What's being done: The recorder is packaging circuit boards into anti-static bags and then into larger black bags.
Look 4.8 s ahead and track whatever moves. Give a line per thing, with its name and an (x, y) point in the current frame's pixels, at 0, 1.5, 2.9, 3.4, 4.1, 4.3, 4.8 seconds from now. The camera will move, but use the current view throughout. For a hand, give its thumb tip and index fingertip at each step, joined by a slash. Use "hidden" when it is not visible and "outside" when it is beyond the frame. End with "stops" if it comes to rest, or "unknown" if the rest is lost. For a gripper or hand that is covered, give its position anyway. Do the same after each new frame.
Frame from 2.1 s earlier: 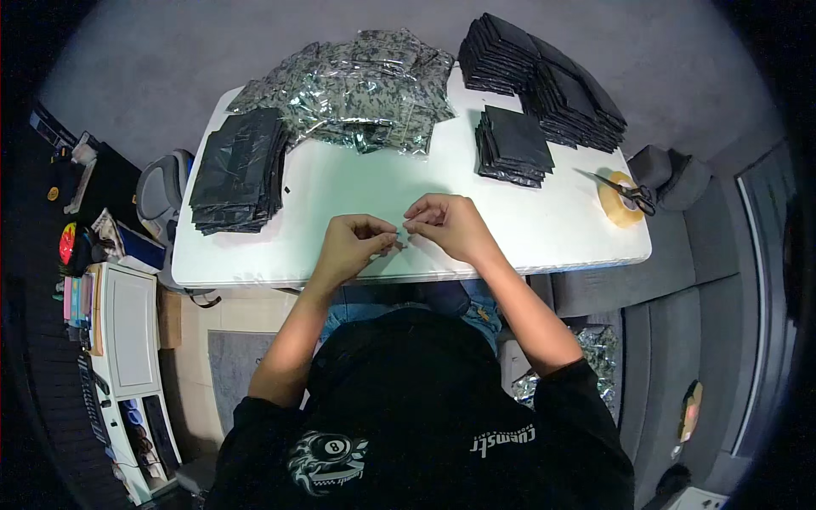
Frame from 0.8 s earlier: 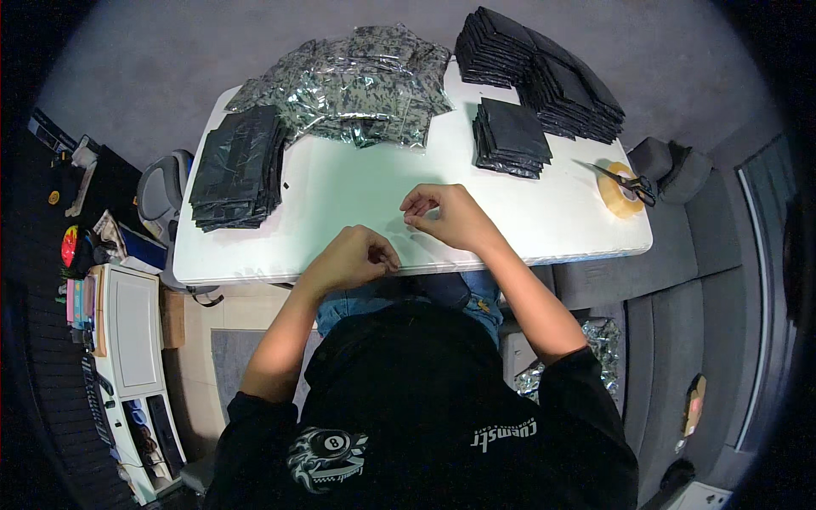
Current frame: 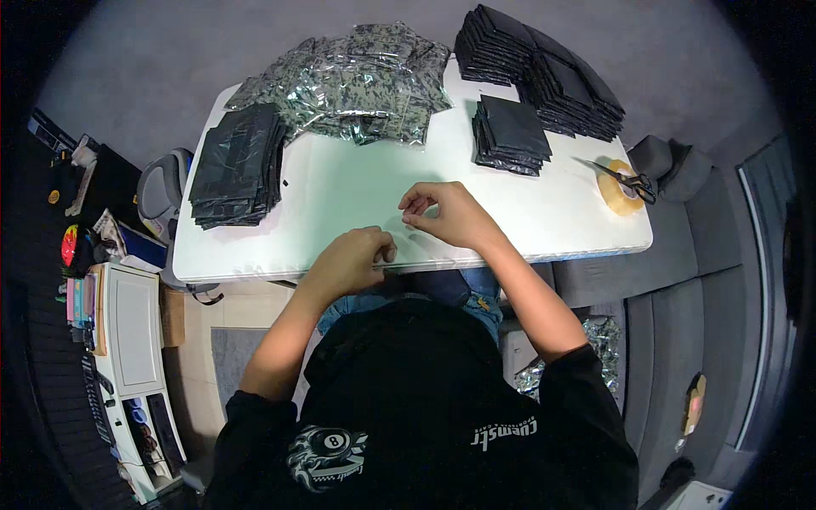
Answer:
circuit board in shiny anti-static bag: hidden (355, 123) (375, 190) (372, 197) (379, 189) (373, 197) (368, 187)
left hand: (381, 267)/(381, 259) (367, 134)/(372, 138) (370, 183)/(351, 156) (399, 191)/(371, 154) (390, 185)/(364, 155) (398, 191)/(370, 159) (365, 175)/(349, 151)
right hand: (407, 221)/(405, 210) (400, 162)/(398, 158) (389, 201)/(393, 170) (374, 203)/(374, 159) (382, 203)/(380, 160) (379, 207)/(374, 165) (370, 219)/(378, 174)

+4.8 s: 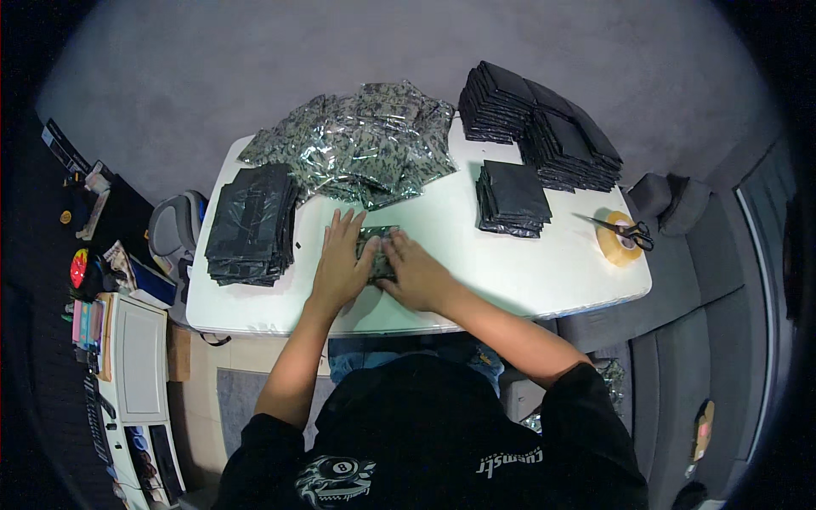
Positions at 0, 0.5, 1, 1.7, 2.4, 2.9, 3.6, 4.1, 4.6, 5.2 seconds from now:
circuit board in shiny anti-static bag: (379, 254) (354, 261) (345, 264) (345, 264) (345, 264) (345, 264) (345, 264) (345, 264) (345, 264) (354, 257)
black plastic bag: (251, 210) (251, 210) (251, 210) (251, 214) (284, 233) (406, 181) (420, 221) (418, 222) (424, 217) (431, 214)
left hand: (376, 242)/(361, 216) (380, 262)/(350, 233) (304, 258)/(301, 251) (266, 261)/(263, 254) (188, 220)/(195, 218) (327, 223)/(322, 221) (403, 235)/(403, 239) (399, 241)/(395, 234) (398, 236)/(393, 234) (376, 252)/(367, 223)
right hand: (380, 282)/(387, 238) (366, 275)/(362, 233) (314, 244)/(305, 227) (284, 256)/(277, 244) (303, 197)/(312, 193) (450, 204)/(450, 209) (396, 272)/(417, 259) (403, 242)/(411, 246) (414, 235)/(430, 234) (395, 233)/(405, 236)

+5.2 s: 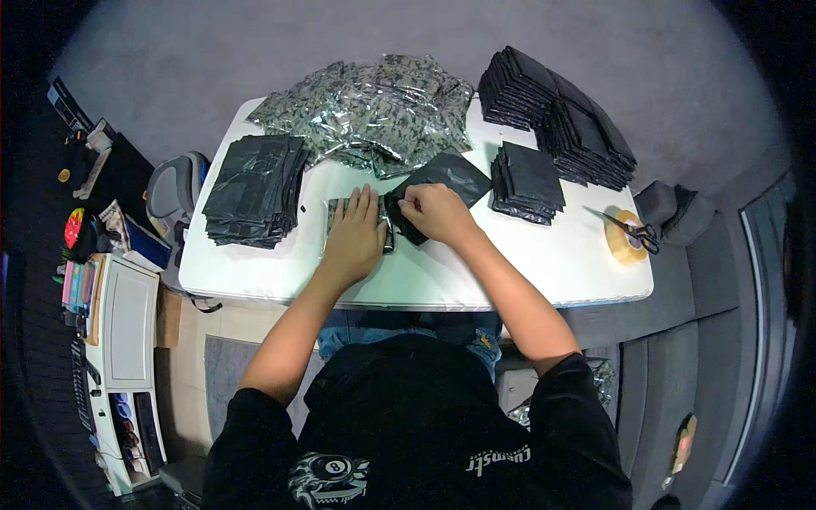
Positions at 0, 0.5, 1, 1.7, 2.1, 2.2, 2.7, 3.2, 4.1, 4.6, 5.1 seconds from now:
circuit board in shiny anti-static bag: (360, 226) (358, 227) (359, 232) (380, 241) (389, 244) (390, 242) (387, 245) (377, 239) (373, 218) (365, 212) (382, 214)
black plastic bag: (442, 190) (441, 188) (442, 187) (442, 188) (442, 188) (442, 187) (440, 188) (432, 186) (419, 174) (407, 177) (390, 181)
left hand: (382, 223)/(375, 193) (388, 229)/(380, 200) (353, 207)/(346, 197) (368, 218)/(371, 203) (381, 223)/(384, 214) (380, 221)/(383, 214) (382, 208)/(375, 189) (377, 234)/(374, 215) (370, 212)/(367, 210) (367, 202)/(356, 208) (370, 197)/(355, 206)
right hand: (404, 205)/(414, 209) (407, 204)/(415, 205) (407, 204)/(417, 208) (402, 202)/(414, 210) (402, 201)/(410, 207) (401, 201)/(409, 206) (391, 208)/(400, 210) (393, 198)/(404, 203) (390, 196)/(403, 201) (379, 214)/(391, 218) (391, 198)/(406, 199)

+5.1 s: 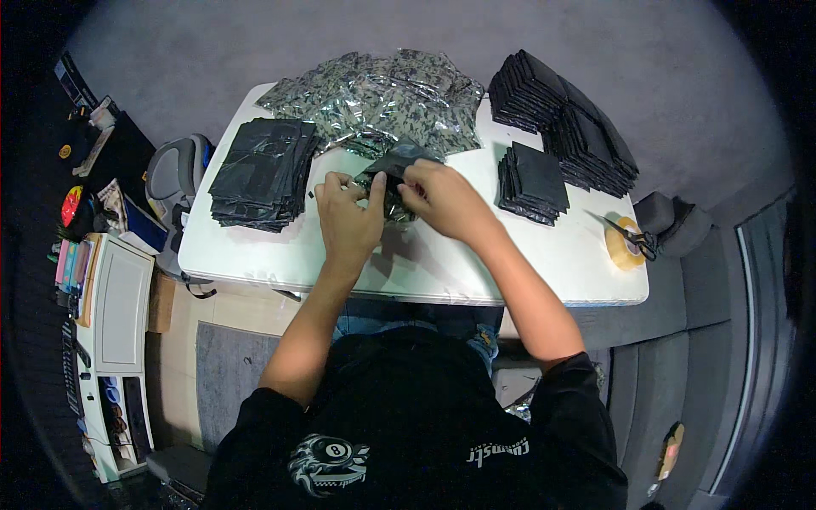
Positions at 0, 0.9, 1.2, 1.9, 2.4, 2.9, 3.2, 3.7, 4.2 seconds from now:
black plastic bag: (400, 172) (427, 190) (421, 188) (416, 186) (424, 190) (416, 190) (422, 195) (441, 170) (438, 185)
left hand: (380, 187)/(363, 195) (406, 187)/(406, 172) (405, 183)/(405, 164) (385, 159)/(383, 142) (430, 174)/(426, 121) (400, 159)/(393, 149) (416, 173)/(429, 144) (400, 138)/(391, 127) (393, 140)/(386, 131)
right hand: (402, 188)/(416, 190) (446, 156)/(460, 152) (449, 162)/(455, 151) (464, 167)/(469, 154) (442, 153)/(455, 148) (468, 175)/(475, 156) (458, 179)/(463, 159) (482, 153)/(495, 142) (481, 157)/(492, 146)

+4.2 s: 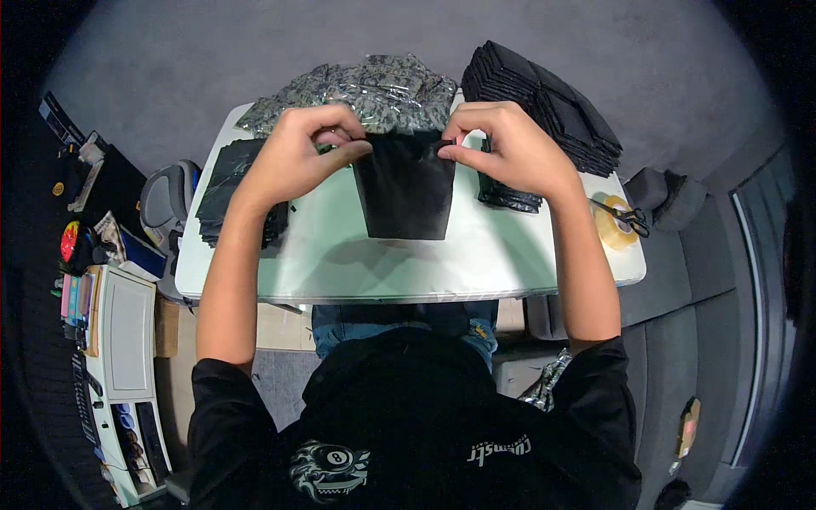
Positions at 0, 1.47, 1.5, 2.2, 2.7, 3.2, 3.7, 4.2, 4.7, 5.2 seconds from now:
black plastic bag: (405, 185) (400, 238) (401, 238) (401, 237) (398, 239) (402, 224) (403, 197) (395, 206) (397, 210) (398, 213)
left hand: (356, 147)/(349, 138) (394, 204)/(392, 174) (395, 205)/(393, 175) (397, 218)/(394, 180) (375, 217)/(357, 198) (374, 194)/(373, 176) (364, 185)/(369, 188) (425, 245)/(397, 200) (415, 240)/(383, 199) (372, 209)/(354, 185)
right hand: (444, 151)/(455, 139) (403, 199)/(402, 174) (402, 203)/(402, 178) (401, 211)/(404, 180) (409, 215)/(417, 185) (424, 199)/(417, 176) (425, 192)/(427, 175) (405, 229)/(403, 194) (409, 223)/(415, 189) (413, 204)/(434, 170)

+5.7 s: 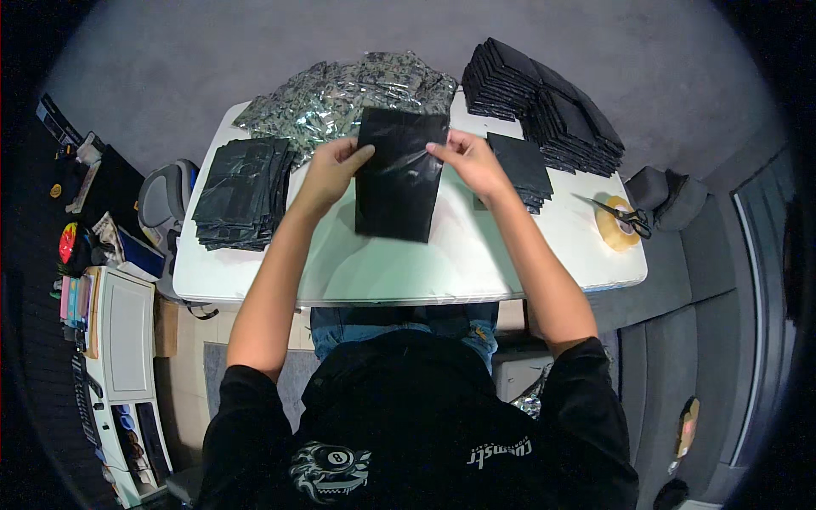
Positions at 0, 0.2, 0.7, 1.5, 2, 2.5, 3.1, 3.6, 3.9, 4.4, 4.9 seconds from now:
black plastic bag: (398, 173) (397, 162) (398, 233) (400, 235) (402, 236) (390, 230) stops
left hand: (371, 154)/(371, 159) (366, 173)/(369, 167) (377, 226)/(391, 196) (388, 226)/(395, 188) (388, 229)/(395, 188) (375, 217)/(385, 179) (313, 292)/(311, 282) (313, 303)/(313, 295) (353, 279)/(370, 233) (349, 265)/(373, 220) (353, 270)/(370, 220)
right hand: (421, 151)/(435, 160) (436, 169)/(440, 170) (443, 255)/(435, 247) (418, 230)/(398, 210) (427, 243)/(405, 227) (436, 243)/(413, 231) (361, 283)/(367, 274) (406, 261)/(398, 249) (448, 252)/(435, 246) (441, 259)/(429, 253) (387, 190)/(368, 173)

